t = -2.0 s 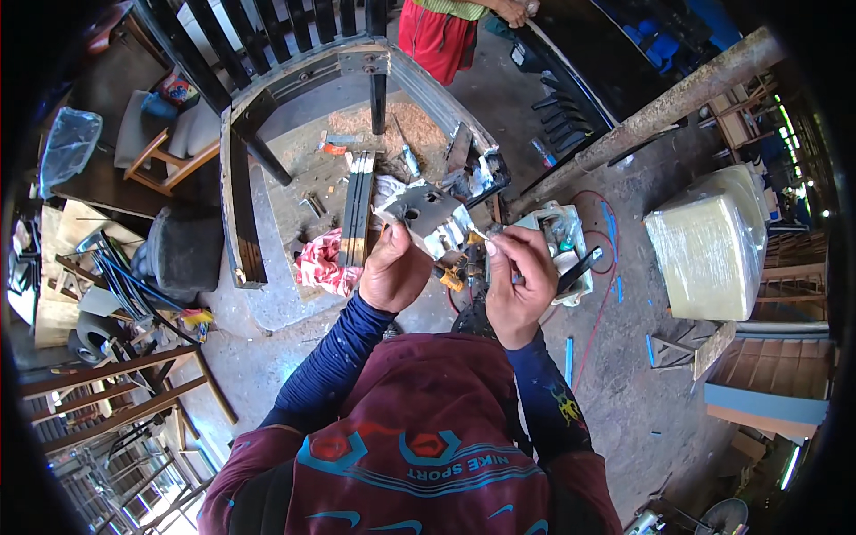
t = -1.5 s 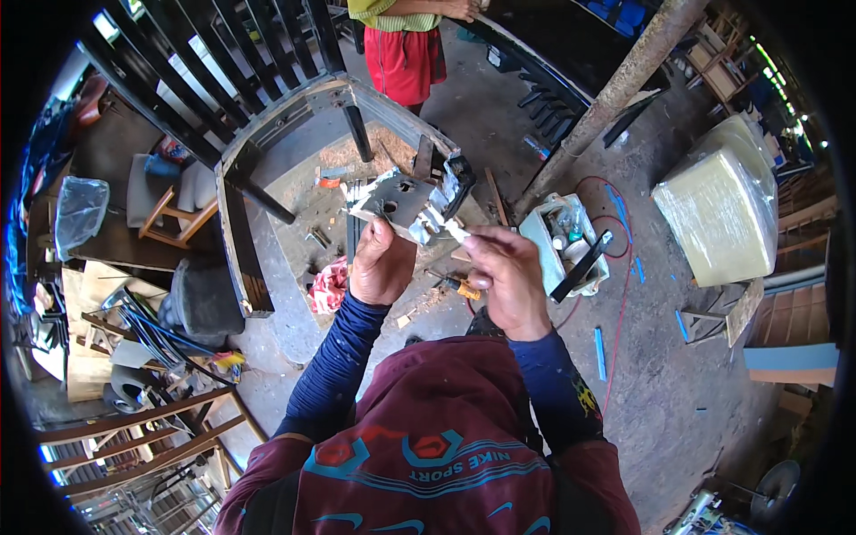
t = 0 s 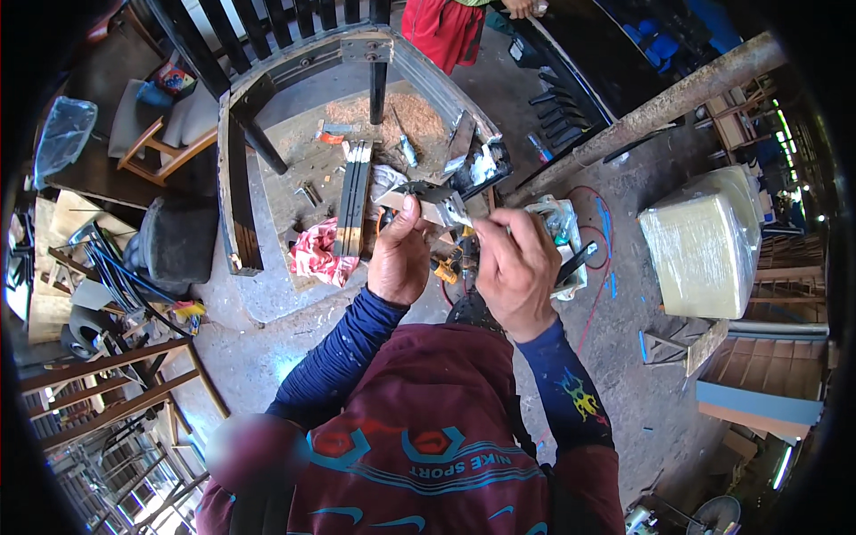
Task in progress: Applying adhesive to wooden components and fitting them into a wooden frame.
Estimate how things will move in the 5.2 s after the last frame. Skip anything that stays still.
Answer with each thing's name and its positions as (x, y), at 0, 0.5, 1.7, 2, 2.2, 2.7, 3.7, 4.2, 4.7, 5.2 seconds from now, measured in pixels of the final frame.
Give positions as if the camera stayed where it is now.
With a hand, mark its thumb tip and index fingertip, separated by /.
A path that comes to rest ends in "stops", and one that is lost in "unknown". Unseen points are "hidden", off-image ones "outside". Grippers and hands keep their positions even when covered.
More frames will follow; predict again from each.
small dark wooden block with two holes: (425, 202) (417, 205) (425, 217) (420, 215) (415, 215) (424, 207) (455, 277) (460, 277) (445, 273) (449, 268)
small glue spreader stick: (463, 219) (460, 229) (477, 227) (461, 231) (456, 242) (466, 249) (483, 247) (485, 241) (486, 235) (476, 237)
left hand: (408, 202)/(423, 193) (400, 199)/(421, 198) (401, 201)/(425, 198) (415, 209)/(424, 193) (410, 208)/(421, 203) (396, 204)/(422, 188) (419, 281)/(455, 276) (431, 284)/(458, 278) (401, 281)/(455, 250) (413, 286)/(453, 246)
right hand: (486, 243)/(482, 220) (484, 236)/(477, 223) (492, 227)/(489, 221) (479, 244)/(472, 230) (477, 245)/(468, 234) (476, 258)/(478, 247) (507, 246)/(501, 240) (504, 251)/(495, 244) (514, 242)/(510, 235) (495, 242)/(494, 235)

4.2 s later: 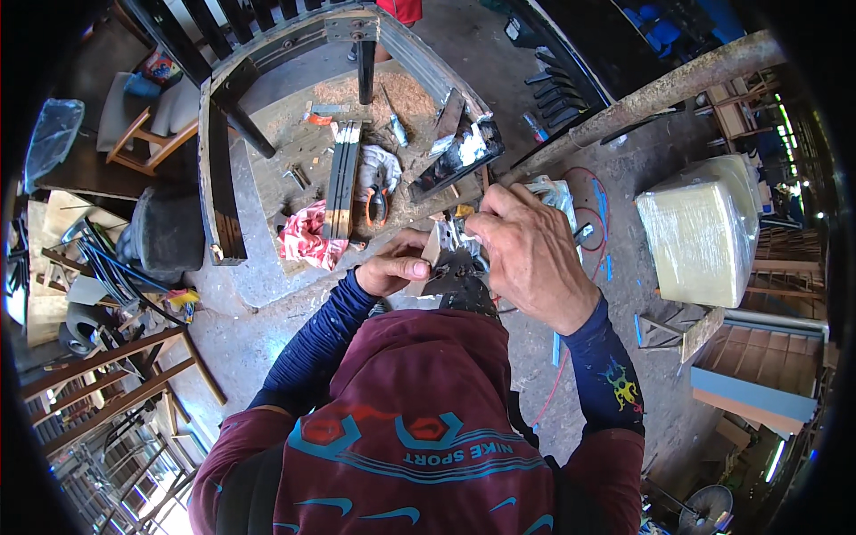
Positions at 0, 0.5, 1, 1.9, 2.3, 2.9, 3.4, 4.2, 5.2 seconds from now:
small dark wooden block with two holes: (449, 262) (432, 258) (436, 254) (436, 222) (428, 237) (429, 248) (451, 256) (467, 253) (413, 280)
small glue spreader stick: (474, 225) (476, 219) (464, 221) (442, 223) (470, 203) (471, 214) (469, 223) (510, 287) (506, 262)
left hand: (419, 270)/(447, 262) (388, 266)/(445, 233) (400, 272)/(443, 229) (424, 252)/(439, 224) (397, 256)/(433, 217) (382, 252)/(433, 228) (416, 270)/(455, 241) (437, 247)/(477, 232) (402, 293)/(425, 269)
right hand: (495, 237)/(486, 229) (505, 227)/(502, 219) (485, 227)/(484, 219) (459, 230)/(456, 220) (493, 209)/(489, 199) (492, 214)/(483, 207) (482, 225)/(481, 218) (522, 297)/(521, 287) (515, 269)/(516, 263)

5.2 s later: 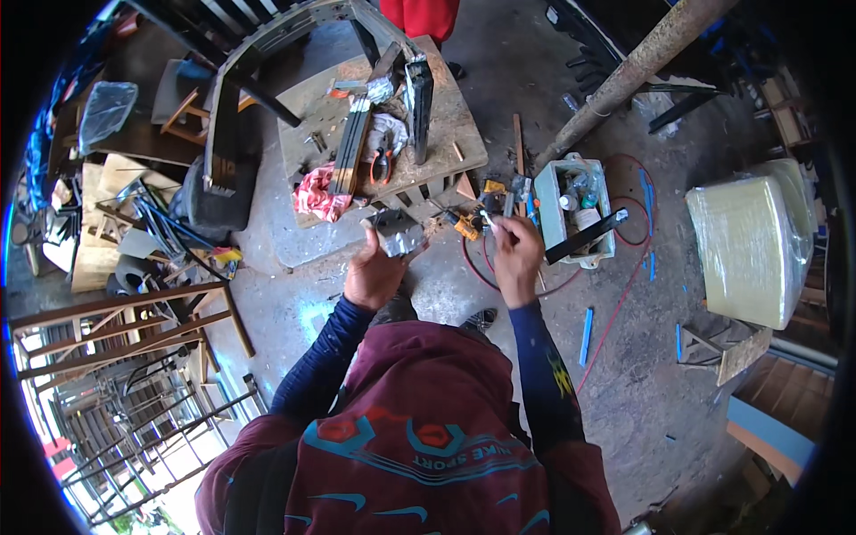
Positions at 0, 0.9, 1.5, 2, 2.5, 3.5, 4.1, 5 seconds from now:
small dark wooden block with two holes: (396, 230) (447, 196) (473, 180) (463, 148) (454, 121) stops
small glue spreader stick: (488, 218) (486, 171) hidden hidden hidden hidden hidden hidden
left hand: (365, 231)/(395, 212) (410, 227)/(426, 238) (454, 174)/(475, 186) (437, 218)/(444, 224) (328, 314)/(327, 312) (343, 356)/(346, 354) (279, 266)/(281, 266) (300, 214)/(309, 213)
right hand: (497, 226)/(500, 220) (488, 173)/(491, 174) (497, 163)/(504, 164) (460, 132)/(459, 105) (543, 193)/(552, 197) (510, 260)/(511, 271) (448, 238)/(458, 248) (348, 175)/(380, 144)

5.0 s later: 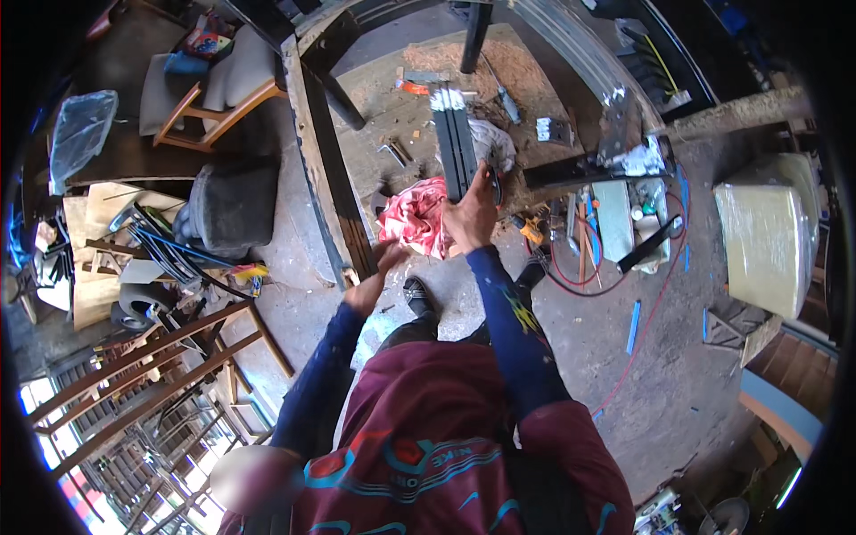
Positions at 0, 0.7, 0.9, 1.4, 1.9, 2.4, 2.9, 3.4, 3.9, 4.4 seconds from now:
bundle of dark wooden slats: (457, 154) (495, 240) (491, 252) (488, 263) (551, 257) (518, 292) (537, 276) (524, 285) (534, 298) (546, 300)
Coca-Cola bottle of white glue: (639, 208) (639, 208) (639, 208) (639, 208) (639, 208) (625, 219) (694, 213) (802, 319) (763, 313) hidden
left hand: (396, 252)/(397, 245) (492, 231)/(500, 228) (481, 259)/(488, 241) (480, 265)/(488, 269) (543, 261)/(545, 261) (502, 298)/(505, 295) (532, 286)/(531, 276) (544, 285)/(547, 272) (566, 310)/(568, 280) (585, 318)/(586, 287)
right hand: (447, 197)/(490, 161) (593, 322)/(592, 327) (595, 305)/(597, 312) (595, 221)/(599, 217) (591, 240)/(598, 236) (622, 209)/(618, 220) (694, 216)/(695, 204) (788, 334)/(799, 311) (762, 350)/(767, 318) unknown

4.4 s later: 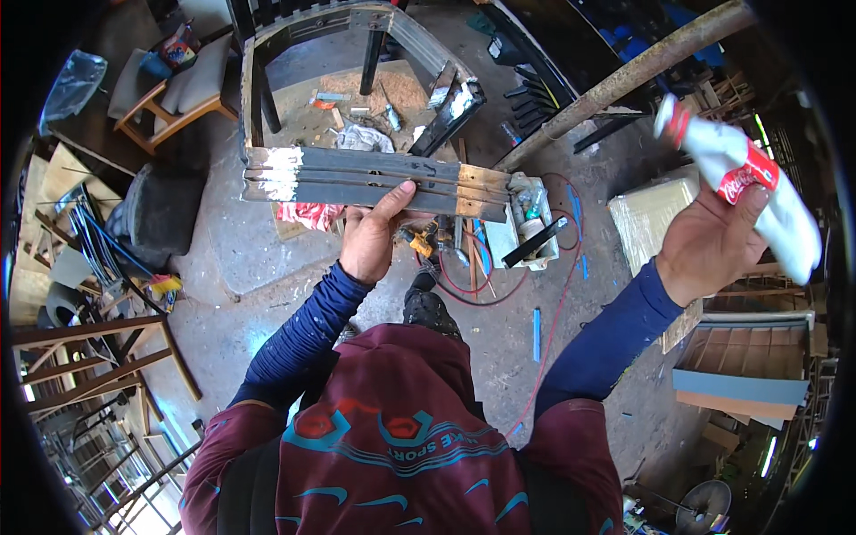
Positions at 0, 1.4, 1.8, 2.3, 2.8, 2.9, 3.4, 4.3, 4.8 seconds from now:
bundle of dark wooden slats: (374, 182) (350, 203) (374, 211) (364, 178) (350, 179) (350, 178) (349, 182) (339, 201) (359, 199)
Coca-Cola bottle of white glue: (742, 177) (630, 150) (686, 187) (555, 153) (565, 151) (564, 156) (553, 163) (514, 216) (526, 204)
left hand: (404, 185)/(409, 177) (378, 203)/(385, 197) (405, 216)/(408, 212) (411, 181)/(415, 179) (407, 183)/(411, 179) (407, 181)/(411, 177) (411, 187)/(414, 184) (392, 203)/(399, 207) (412, 210)/(414, 215)
right hand: (705, 153)/(712, 135) (647, 140)/(653, 105) (734, 189)/(719, 144) (577, 110)/(562, 116) (595, 103)/(566, 113) (590, 108)/(563, 119) (550, 125)/(553, 116) (484, 193)/(513, 169) (503, 178)/(525, 163)

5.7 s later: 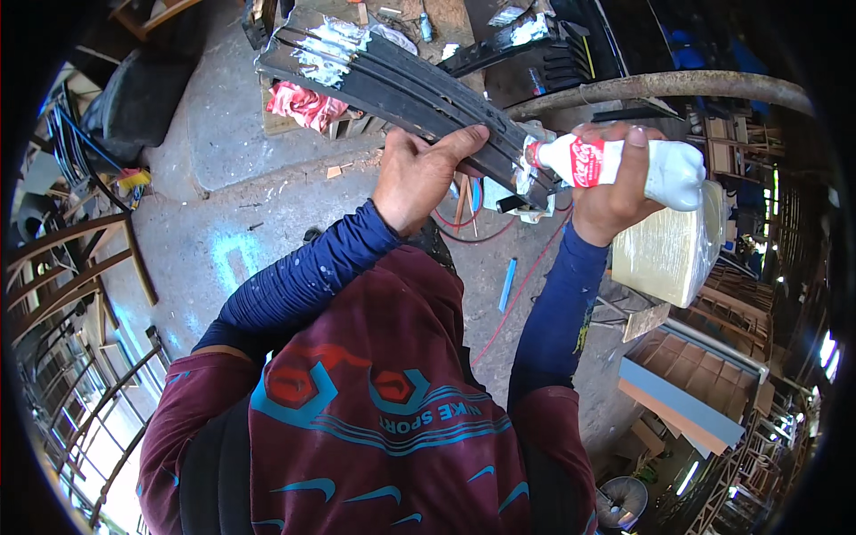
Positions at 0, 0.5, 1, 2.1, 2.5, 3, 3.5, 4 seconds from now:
small glue spreader stick: hidden hidden hidden (482, 108) (461, 125) (451, 119) (463, 111) (475, 104)
bundle of dark wooden slats: (408, 98) (421, 125) (400, 161) (353, 123) (376, 97) (382, 87) (394, 74) (376, 75)
Coca-Cola bottle of white glue: (618, 165) (582, 179) (522, 194) (532, 166) stops
left hand: (483, 132)/(486, 136) (472, 154)/(471, 155) (403, 160)/(402, 159) (355, 120)/(363, 126) (390, 101)/(397, 107) (407, 98)/(409, 104) (408, 68)/(419, 72) (410, 75)/(407, 76)
right hand: (629, 131)/(653, 131) (577, 154)/(582, 151) (505, 196)/(518, 182) (481, 112)/(483, 111) (476, 133)/(475, 125) (472, 130)/(470, 128) (473, 111)/(479, 105) (475, 116)/(480, 118)

